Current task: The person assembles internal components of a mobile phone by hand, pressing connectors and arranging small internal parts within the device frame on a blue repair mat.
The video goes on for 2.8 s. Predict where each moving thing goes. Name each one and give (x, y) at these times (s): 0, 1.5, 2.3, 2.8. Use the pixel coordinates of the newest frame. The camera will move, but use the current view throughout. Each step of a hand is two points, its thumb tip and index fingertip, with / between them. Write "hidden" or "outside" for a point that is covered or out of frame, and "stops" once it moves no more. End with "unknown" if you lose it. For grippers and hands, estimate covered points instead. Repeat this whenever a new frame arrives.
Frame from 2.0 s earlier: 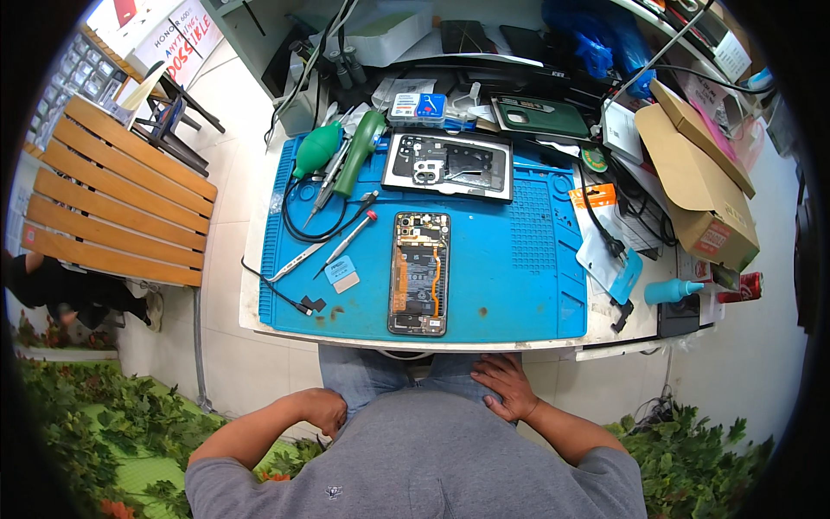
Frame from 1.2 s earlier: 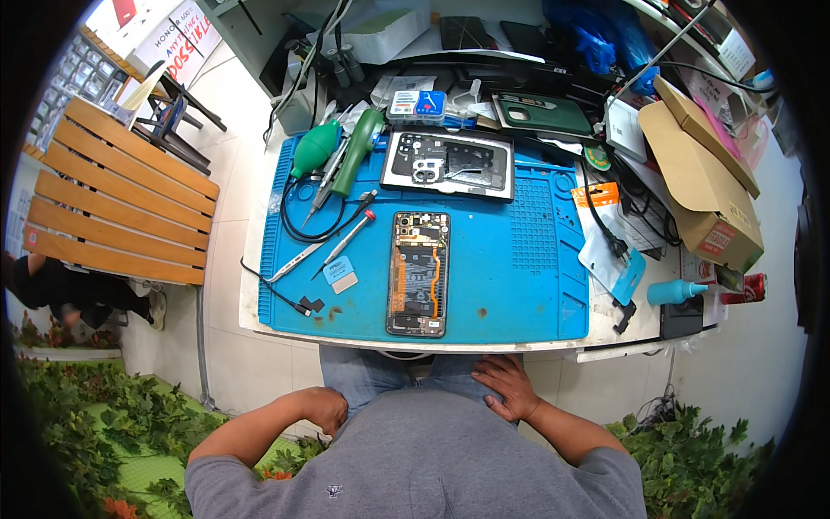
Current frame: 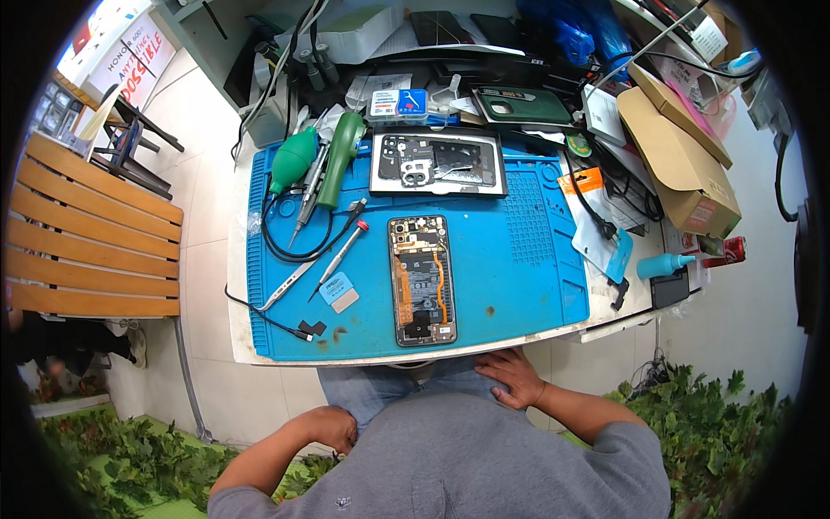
left hand: (349, 453)/(344, 446) (382, 440)/(373, 417) (369, 225)/(392, 225) (396, 215)/(395, 208)

